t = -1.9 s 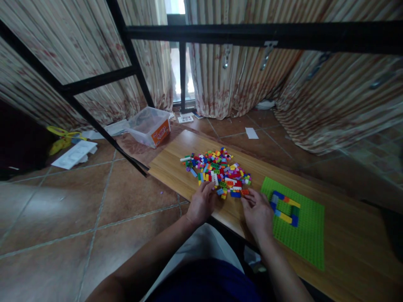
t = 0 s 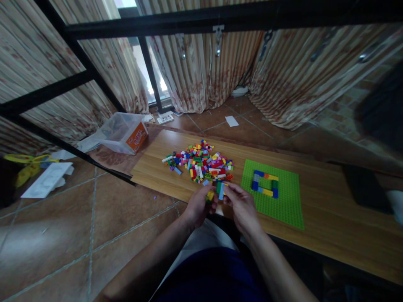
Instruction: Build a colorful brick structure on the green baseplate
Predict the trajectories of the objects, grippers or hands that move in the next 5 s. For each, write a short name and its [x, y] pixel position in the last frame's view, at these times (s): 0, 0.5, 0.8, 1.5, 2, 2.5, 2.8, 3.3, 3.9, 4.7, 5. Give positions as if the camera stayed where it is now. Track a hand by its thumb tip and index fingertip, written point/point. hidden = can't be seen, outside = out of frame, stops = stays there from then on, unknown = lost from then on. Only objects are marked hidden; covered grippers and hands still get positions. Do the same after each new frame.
small yellow brick: [210, 195] [210, 194] [209, 192] [206, 178] [205, 169] hidden hidden hidden hidden hidden hidden
dark green brick: hidden hidden hidden hidden hidden hidden hidden hidden hidden [209, 177] [223, 182]
left hand: [216, 182]/[218, 193] [221, 185]/[220, 193] [225, 190]/[222, 193] [211, 171]/[211, 171] [209, 159]/[215, 162] [217, 167]/[221, 167] [216, 172]/[220, 174] [212, 164]/[214, 161] [172, 166]/[171, 160] [207, 180]/[207, 175] [195, 171]/[194, 168]
right hand: [223, 186]/[222, 184] [223, 188]/[222, 188] [223, 188]/[222, 187] [217, 170]/[216, 165] [217, 171]/[215, 166] [214, 178]/[210, 173] [218, 180]/[214, 177] [219, 168]/[218, 166] [222, 173]/[221, 170] [208, 180]/[207, 174] [226, 181]/[225, 179]

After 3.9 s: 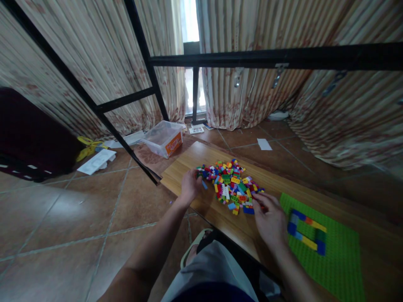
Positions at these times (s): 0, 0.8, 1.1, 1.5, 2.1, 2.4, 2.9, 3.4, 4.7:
dark green brick: hidden [241, 202] [255, 211] [274, 229] [276, 234] [276, 233] [267, 224] [259, 207] [341, 271]
left hand: [200, 178]/[200, 172] [239, 204]/[239, 198] [226, 190]/[225, 186] [201, 179]/[205, 176] unknown
right hand: [255, 200]/[252, 196] [240, 205]/[238, 197] [260, 211]/[257, 209] [281, 229]/[279, 226] [284, 234]/[282, 230] [283, 235]/[280, 230] [271, 226]/[267, 220] [267, 208]/[262, 205] [349, 286]/[341, 274]

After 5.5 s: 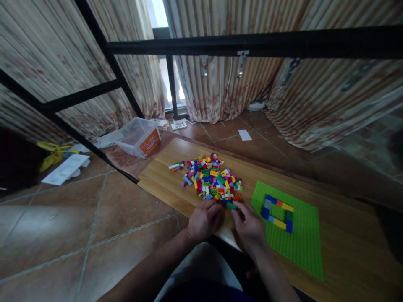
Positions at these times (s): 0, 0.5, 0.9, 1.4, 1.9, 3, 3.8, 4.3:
dark green brick: [231, 206] [228, 197] stops
white and green brick piece: hidden hidden [176, 165] [209, 193] [213, 207] hidden hidden hidden
long white brick: [173, 166] [173, 166] [173, 166] [173, 166] [173, 166] [176, 167] [215, 196] [209, 204]
left hand: [220, 212]/[223, 214] [185, 183]/[186, 178] [171, 169]/[174, 169] [201, 193]/[205, 190] [217, 207]/[216, 207] [175, 169]/[176, 169] [218, 199]/[214, 200] [220, 206]/[215, 209]
right hand: [235, 210]/[231, 202] [237, 208]/[236, 203] [237, 209]/[235, 205] [224, 201]/[223, 192] [217, 208]/[214, 206] [219, 187]/[215, 185] [220, 194]/[218, 190] [221, 205]/[216, 198]

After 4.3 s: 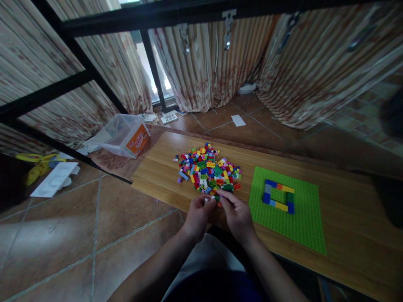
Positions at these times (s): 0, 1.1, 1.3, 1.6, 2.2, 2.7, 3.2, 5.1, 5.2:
long white brick: [208, 199] [209, 199] [207, 197] [205, 200] [206, 195] [193, 198] hidden hidden hidden
small red brick: hidden hidden hidden hidden hidden hidden [202, 187] [249, 202] [242, 199]
long yellow brick: hidden hidden hidden hidden [191, 179] [192, 178] [195, 184] hidden [189, 193]
left hand: [220, 199]/[215, 203] [221, 199]/[217, 204] [217, 197]/[215, 203] [213, 200]/[212, 202] [215, 195]/[211, 196] [198, 199]/[200, 197] [201, 184]/[198, 192] [206, 190]/[202, 183] [212, 195]/[209, 187]
right hand: [221, 197]/[215, 191] [217, 195]/[216, 191] [216, 188]/[215, 184] [210, 174]/[206, 171] [215, 174]/[209, 170] [196, 181]/[192, 176] [201, 191]/[198, 185] [248, 206]/[247, 199] [242, 203]/[239, 196]

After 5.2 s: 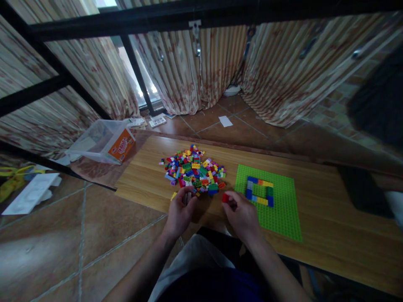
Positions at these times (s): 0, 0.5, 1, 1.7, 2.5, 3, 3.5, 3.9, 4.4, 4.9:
dark green brick: [213, 188] [213, 188] [213, 188] [211, 198] stops
long white brick: hidden hidden hidden [195, 198] hidden hidden hidden hidden hidden [219, 198]
long yellow brick: [174, 196] [174, 195] hidden hidden [186, 194] stops
left hand: [196, 197]/[194, 189] [174, 196]/[172, 191] [189, 194]/[187, 184] [196, 207]/[198, 193] [203, 200]/[209, 191] [202, 201]/[205, 191] [204, 202]/[210, 190] [204, 203]/[209, 190] [203, 203]/[209, 189] [219, 199]/[220, 193]
right hand: [226, 202]/[223, 195] [217, 195]/[216, 186] [218, 191]/[216, 188] [217, 203]/[213, 194] [219, 206]/[213, 202] [219, 208]/[212, 204] [226, 203]/[223, 194] [220, 204]/[218, 193] [218, 200]/[216, 193] [220, 209]/[215, 204]

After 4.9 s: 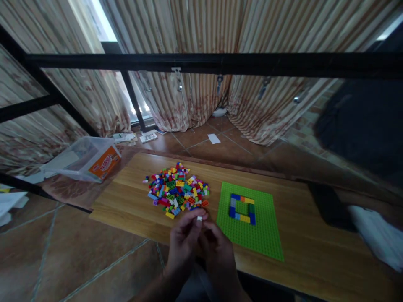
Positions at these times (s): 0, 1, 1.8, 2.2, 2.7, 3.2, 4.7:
long white brick: [200, 219] [248, 204] [244, 205] [245, 205] [245, 206] [245, 207] [245, 210]
left hand: [199, 220]/[201, 213] [232, 219]/[237, 206] [233, 222]/[240, 211] [234, 223]/[241, 214] [233, 224]/[238, 208] [234, 224]/[240, 211] [233, 224]/[237, 208]
right hand: [200, 230]/[196, 226] [249, 207]/[250, 205] [246, 209]/[244, 204] [247, 210]/[244, 204] [247, 210]/[245, 205] [246, 210]/[245, 207] [253, 209]/[249, 211]

